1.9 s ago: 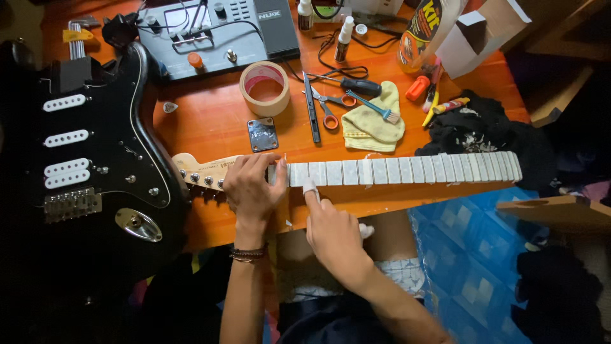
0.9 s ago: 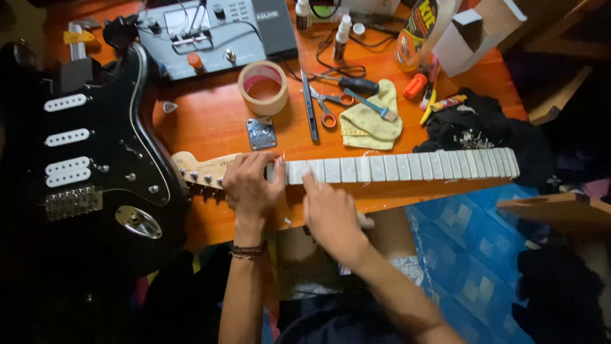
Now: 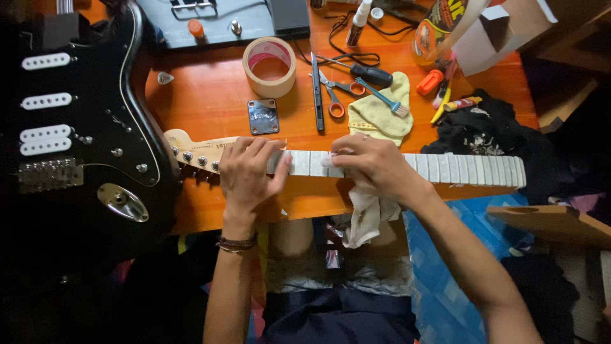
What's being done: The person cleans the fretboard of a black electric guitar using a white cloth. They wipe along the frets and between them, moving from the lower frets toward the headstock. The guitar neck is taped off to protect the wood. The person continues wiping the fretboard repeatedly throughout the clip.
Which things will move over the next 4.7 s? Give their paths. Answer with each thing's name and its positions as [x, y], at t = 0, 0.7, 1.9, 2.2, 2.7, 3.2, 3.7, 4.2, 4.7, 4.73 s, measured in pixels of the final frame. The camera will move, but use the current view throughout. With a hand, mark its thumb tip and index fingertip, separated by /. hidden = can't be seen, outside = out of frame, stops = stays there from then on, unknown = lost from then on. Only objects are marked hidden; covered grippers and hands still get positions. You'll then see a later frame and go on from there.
white cloth: [368, 212] [362, 198] [359, 199] [358, 196] [356, 201] [354, 203] [351, 200] [340, 212] [323, 222] [324, 222]
left hand: [285, 154]/[280, 146] [299, 178]/[290, 150] stops
right hand: [351, 154]/[333, 162] [321, 167]/[324, 168] [316, 178]/[323, 180] [316, 167]/[322, 170] [315, 168]/[325, 172] [315, 168]/[324, 173] [314, 174]/[325, 176] [306, 168]/[322, 178] [303, 172]/[315, 186] [304, 170]/[316, 183]

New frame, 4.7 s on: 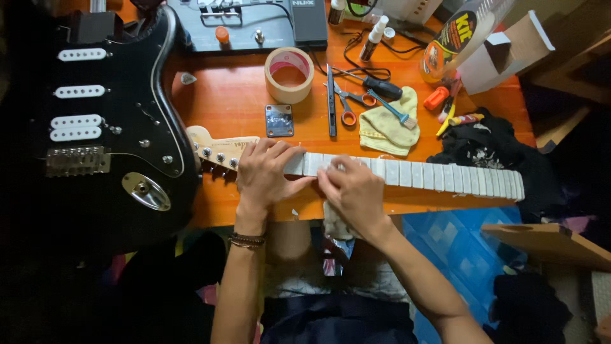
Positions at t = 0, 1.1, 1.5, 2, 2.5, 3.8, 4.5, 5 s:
white cloth: [336, 222] [324, 221] [324, 223] [321, 218] stops

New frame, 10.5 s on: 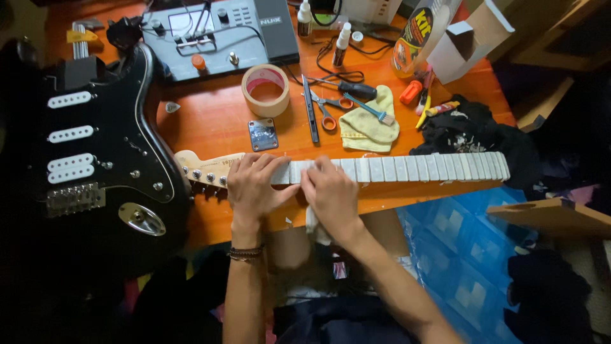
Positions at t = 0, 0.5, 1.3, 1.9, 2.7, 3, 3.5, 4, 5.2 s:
white cloth: [314, 224] [313, 227] [315, 230] [314, 231] [319, 233] [319, 232] [333, 236] [332, 238] [328, 231]
left hand: [299, 185]/[288, 160] [300, 186]/[289, 161] [300, 186]/[290, 162] [299, 186]/[287, 164] [300, 186]/[287, 164] [300, 190]/[288, 165] [304, 189]/[290, 166] [304, 189]/[289, 164] [309, 162]/[302, 170]
right hand: [304, 172]/[312, 182] [303, 184]/[311, 197] [304, 182]/[312, 192] [305, 185]/[312, 193] [312, 190]/[313, 192] [311, 189]/[312, 189] [328, 190]/[324, 193] [330, 197]/[326, 195] [331, 196]/[324, 190]

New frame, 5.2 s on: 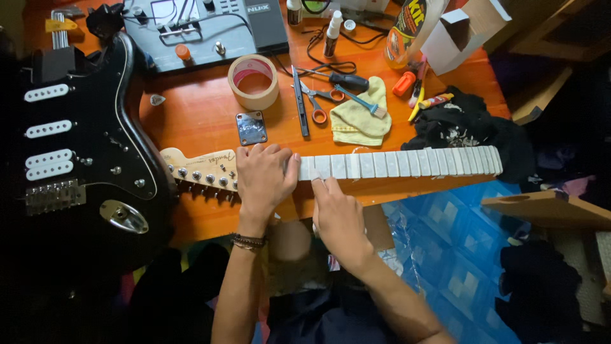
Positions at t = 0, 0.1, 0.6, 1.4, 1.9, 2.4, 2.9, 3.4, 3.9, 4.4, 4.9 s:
white cloth: [316, 226] [315, 223] [318, 223] [316, 223] [316, 183] [316, 226] [317, 178] [318, 227] [319, 171] [316, 223] [317, 227]

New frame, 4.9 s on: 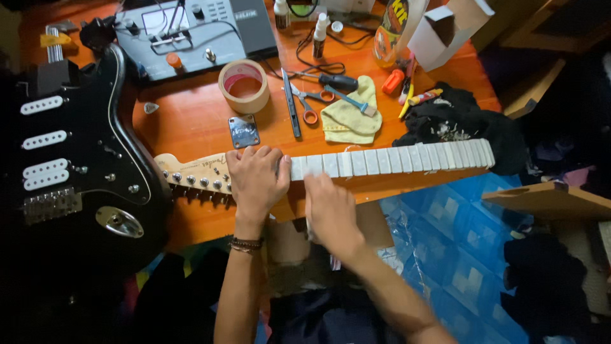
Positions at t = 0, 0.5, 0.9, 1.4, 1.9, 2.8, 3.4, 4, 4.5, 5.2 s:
white cloth: [311, 227] [309, 180] [308, 182] [314, 229] [308, 176] [311, 181] [315, 233] [315, 230] [308, 177] [310, 177]
right hand: [310, 190]/[306, 192] [309, 189]/[307, 192] [312, 194]/[308, 193] [308, 180]/[305, 178] [311, 191]/[308, 191] [314, 195]/[307, 190] [314, 189]/[306, 178] [311, 189]/[306, 178] [314, 199]/[306, 185] [313, 197]/[306, 186]

